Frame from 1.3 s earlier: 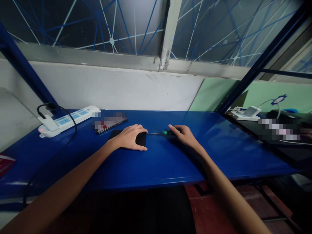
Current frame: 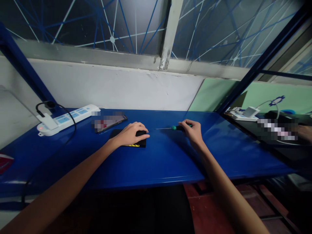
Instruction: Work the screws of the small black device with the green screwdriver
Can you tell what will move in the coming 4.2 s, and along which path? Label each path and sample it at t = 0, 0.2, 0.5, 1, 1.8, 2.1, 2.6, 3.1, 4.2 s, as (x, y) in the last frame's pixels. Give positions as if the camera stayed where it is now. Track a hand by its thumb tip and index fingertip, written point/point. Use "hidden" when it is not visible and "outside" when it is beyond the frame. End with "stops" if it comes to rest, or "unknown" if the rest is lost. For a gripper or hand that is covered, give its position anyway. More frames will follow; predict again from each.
left hand: (149, 137)/(149, 134) (150, 134)/(152, 130) (152, 135)/(154, 133) (152, 134)/(154, 135) (152, 133)/(154, 133) (152, 131)/(153, 133) (150, 132)/(152, 133) (150, 132)/(151, 134) (146, 145)/(151, 126)

